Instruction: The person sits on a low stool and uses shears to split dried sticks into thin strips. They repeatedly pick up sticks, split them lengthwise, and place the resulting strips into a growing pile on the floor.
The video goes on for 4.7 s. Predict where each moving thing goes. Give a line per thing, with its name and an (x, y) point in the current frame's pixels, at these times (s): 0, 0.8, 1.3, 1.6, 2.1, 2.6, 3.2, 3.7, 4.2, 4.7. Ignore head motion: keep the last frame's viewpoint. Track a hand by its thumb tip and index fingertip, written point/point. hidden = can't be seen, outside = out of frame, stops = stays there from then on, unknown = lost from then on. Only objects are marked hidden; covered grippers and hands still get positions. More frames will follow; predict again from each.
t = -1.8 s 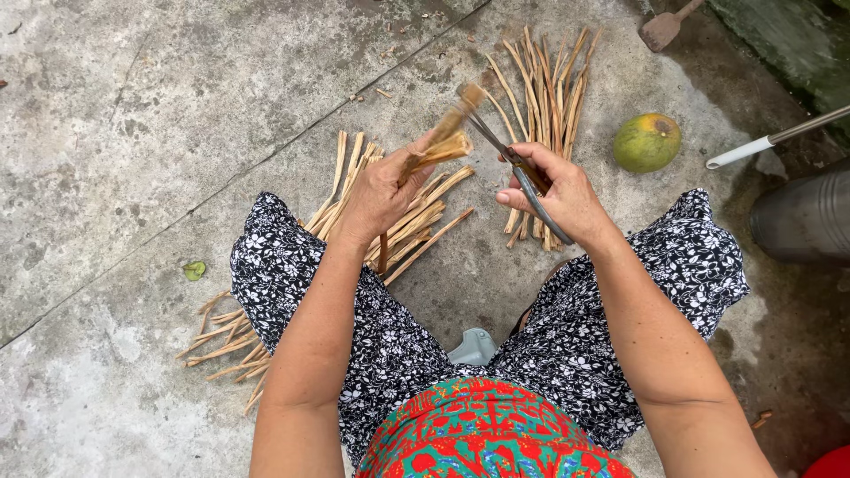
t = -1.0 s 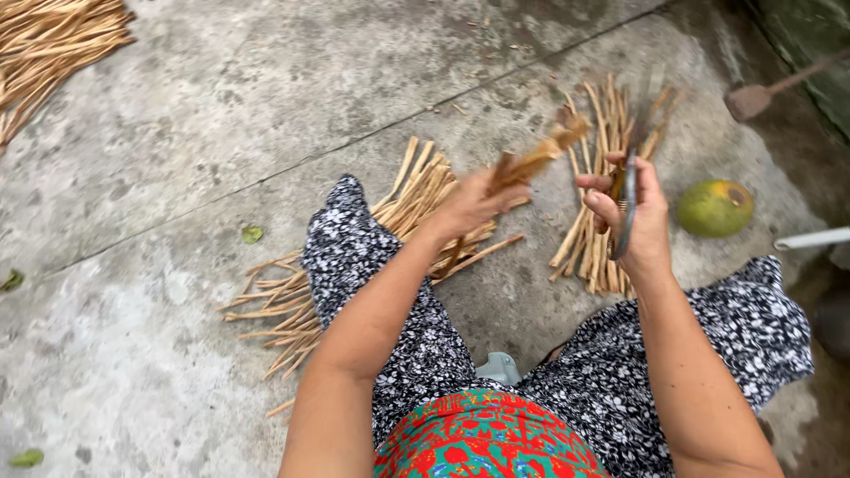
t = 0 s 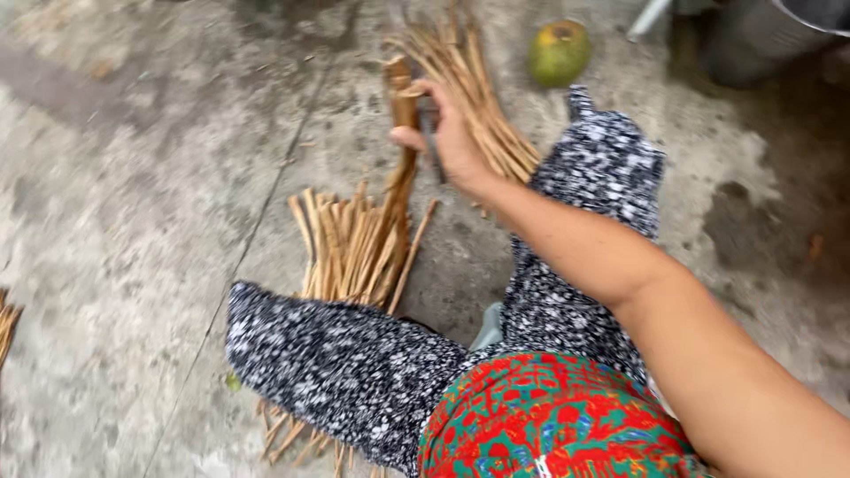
metal shears: (425, 117) (418, 79) (431, 67) (428, 78) (451, 44) (435, 85) (410, 140) (410, 141) (410, 148) (422, 142)
bunch of dried sticks: (400, 179) (410, 162) (412, 157) (401, 173) (395, 186) (340, 191) (332, 222) (330, 230) (326, 232) (306, 237)
left hand: (263, 276)/(259, 239) (150, 334)/(58, 288) (201, 332)/(30, 252) (414, 185)/(358, 114) (404, 171)/(425, 164) (347, 161)/(355, 150) (346, 181)/(359, 200) (344, 188)/(351, 211) (340, 190)/(347, 213) (316, 203)/(326, 203)
right hand: (391, 132)/(410, 86) (394, 128)/(414, 80) (402, 116)/(418, 72) (398, 136)/(406, 88) (423, 101)/(433, 54) (421, 129)/(419, 85) (414, 185)/(406, 130) (413, 188)/(404, 129) (409, 184)/(407, 152) (406, 175)/(402, 136)

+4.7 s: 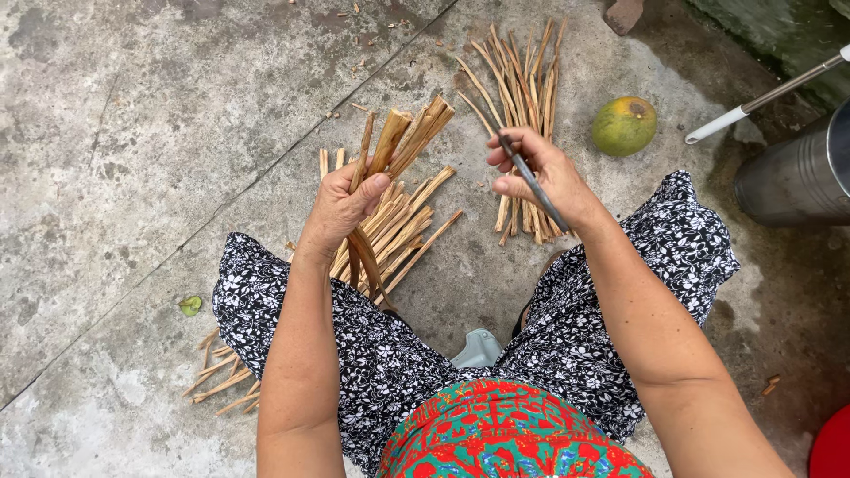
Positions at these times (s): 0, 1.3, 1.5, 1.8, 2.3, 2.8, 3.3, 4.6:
metal shears: (515, 159) (524, 105) (507, 115) (498, 125) (600, 89) (590, 100) (471, 180) (493, 153)
bunch of dried sticks: (359, 202) (418, 207) (423, 211) (432, 214) (449, 197) (253, 134) (223, 153) (176, 178)
left hand: (386, 174)/(390, 177) (440, 185)/(458, 199) (447, 180)/(453, 204) (485, 210)/(466, 153) (463, 218)/(457, 201) (264, 119)/(270, 114) (197, 149)/(199, 136) (118, 201)/(122, 179)
right hand: (490, 185)/(493, 145) (484, 144)/(493, 110) (468, 156)/(481, 119) (455, 171)/(473, 126) (529, 120)/(565, 79) (561, 109)/(556, 100) (462, 199)/(459, 190) (474, 163)/(467, 170)

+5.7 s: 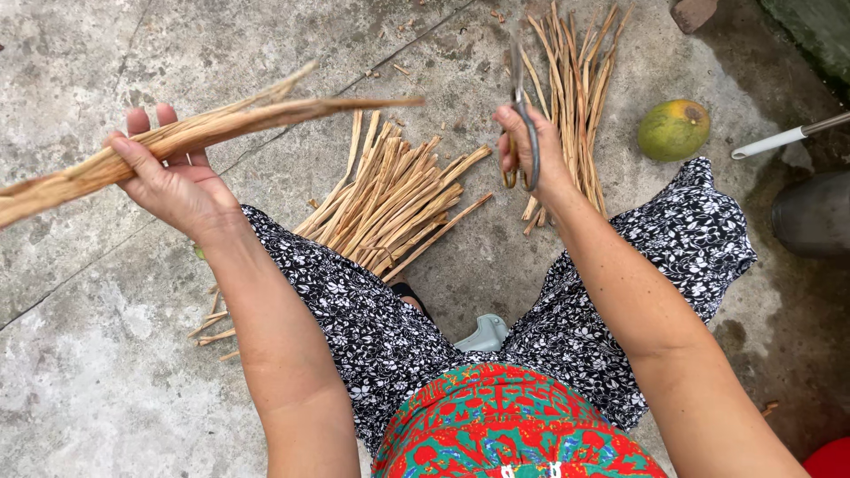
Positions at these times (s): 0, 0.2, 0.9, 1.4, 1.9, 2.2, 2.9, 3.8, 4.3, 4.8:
metal shears: (519, 109) (581, 90) (473, 203) (607, 131) (588, 151) (591, 148) (591, 155) (605, 137) (612, 132) (612, 102)
bunch of dried sticks: (166, 141) (201, 103) (394, 181) (592, 98) (581, 140) (567, 145) hidden hidden hidden hidden
bunch of dried sticks: hidden hidden hidden hidden hidden hidden hidden (372, 194) (374, 191) (380, 134)
left hand: (116, 145)/(116, 130) (227, 98)/(226, 87) (434, 193)/(440, 194) (427, 134)/(429, 119) (391, 147)/(391, 137) (377, 171)/(371, 158) (381, 197)/(374, 189) (394, 192)/(382, 179) (403, 190)/(392, 196) (403, 117)/(402, 118)
right hand: (498, 110)/(494, 120) (528, 112)/(544, 98) (457, 225)/(474, 197) (578, 129)/(596, 123) (565, 151)/(591, 147) (568, 149)/(592, 144) (569, 139)/(588, 144) (587, 118)/(605, 125) (591, 124)/(615, 113) (592, 82)/(612, 77)

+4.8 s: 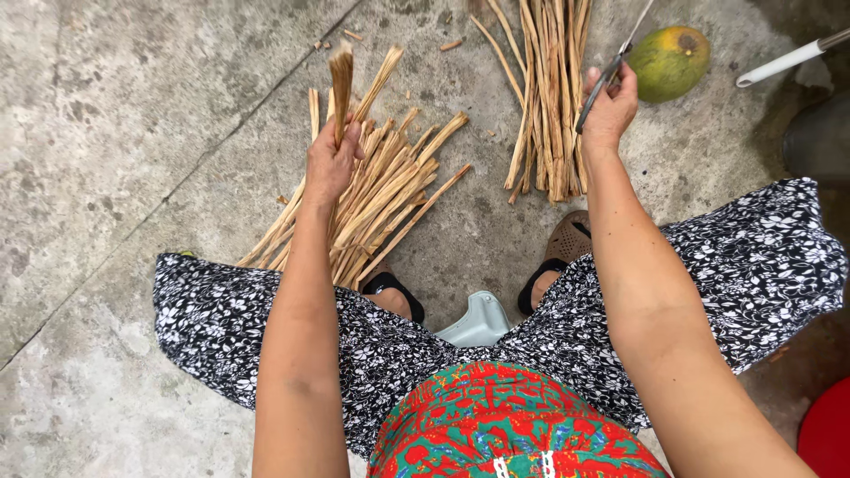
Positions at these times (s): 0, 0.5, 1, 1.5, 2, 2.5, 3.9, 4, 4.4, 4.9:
metal shears: (616, 64) (558, 71) (500, 82) (521, 38) (527, 26) (573, 11) (464, 83) (466, 81) (494, 48) (498, 51)
bunch of dried sticks: (339, 143) (315, 120) (350, 131) (360, 132) (404, 125) (402, 147) (340, 124) (340, 126) (352, 123) (416, 162)
left hand: (362, 119)/(362, 118) (338, 111)/(351, 93) (378, 126)/(384, 109) (366, 111)/(391, 109) (426, 126)/(425, 118) (431, 147)/(432, 132) (373, 119)/(367, 106) (371, 117)/(367, 106) (378, 109)/(384, 98) (462, 150)/(442, 140)
right hand: (589, 42)/(616, 30) (523, 103)/(531, 40) (485, 129)/(481, 82) (484, 80)/(496, 45) (481, 73)/(498, 19) (518, 58)/outside (449, 116)/(452, 93) (449, 113)/(453, 92) (459, 89)/(466, 51) (460, 89)/(470, 58)

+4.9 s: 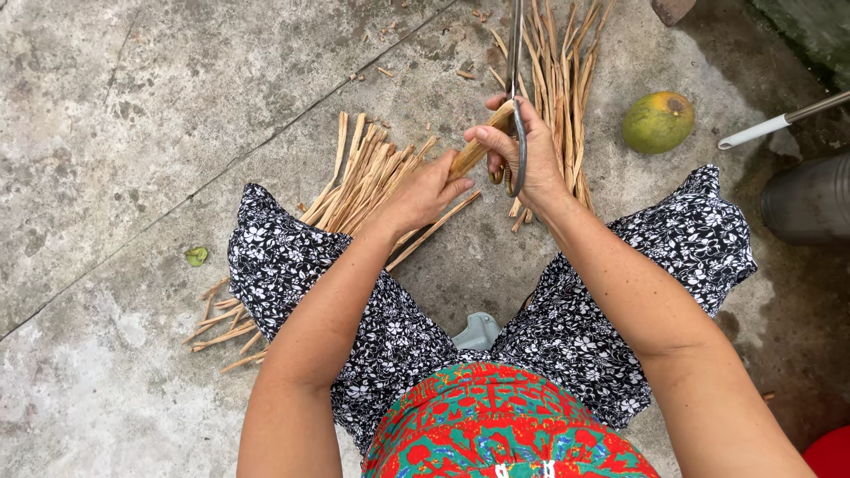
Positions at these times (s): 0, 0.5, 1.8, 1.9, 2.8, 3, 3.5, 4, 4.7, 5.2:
metal shears: (513, 98) (630, 59) (474, 122) (485, 116) (477, 117) (478, 123) (448, 170) (479, 180) (573, 169) (594, 159)
bunch of dried sticks: (432, 186) (370, 126) (206, 117) (197, 126) (159, 159) (133, 142) (378, 180) (418, 142) (560, 158) hidden
left hand: (473, 180)/(456, 171) (374, 127)/(386, 130) (203, 109)/(212, 97) (178, 116)/(186, 103) (110, 162)/(112, 145) (128, 132)/(129, 114) (411, 185)/(422, 179) (423, 139)/(428, 130) (352, 148)/(350, 130) (396, 224)/(380, 209)
right hand: (478, 126)/(488, 102) (599, 58)/(602, 49) (456, 131)/(455, 141) (465, 123)/(462, 136) (457, 129)/(462, 134) (455, 142)/(470, 124) (439, 201)/(447, 155) (462, 195)/(464, 175) (552, 169)/(584, 156) (569, 152)/(594, 145)

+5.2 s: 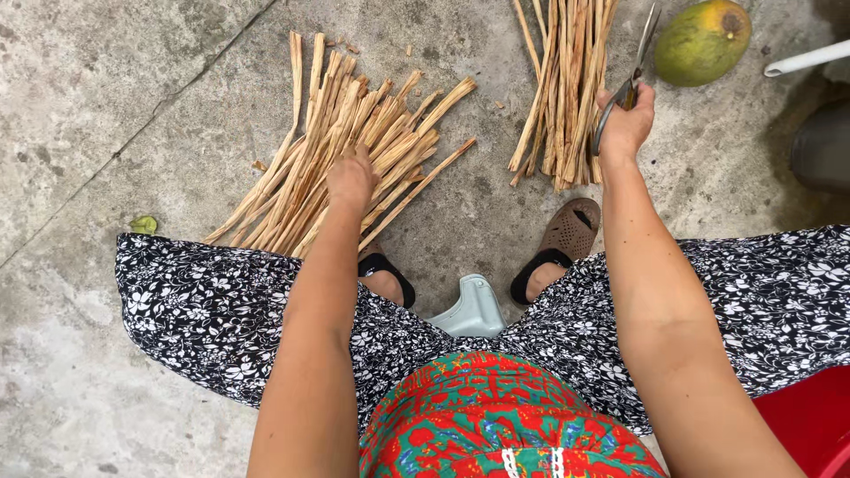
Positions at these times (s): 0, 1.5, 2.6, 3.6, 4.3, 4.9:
metal shears: (630, 85) (656, 102) (534, 122) (567, 107) (610, 83) (697, 61)
bunch of dried sticks: hidden (438, 201) (349, 161) (354, 157) (417, 187) (361, 108)
left hand: (377, 172)/(356, 153) (474, 198)/(487, 180) (384, 152)/(390, 126) (383, 149)/(394, 126) (452, 184)/(447, 152) (367, 115)/(378, 120)
right hand: (597, 75)/(631, 64) (575, 146)/(612, 90) (506, 179)/(512, 119) (521, 130)/(536, 89) (532, 140)/(562, 77) (618, 90)/(646, 45)

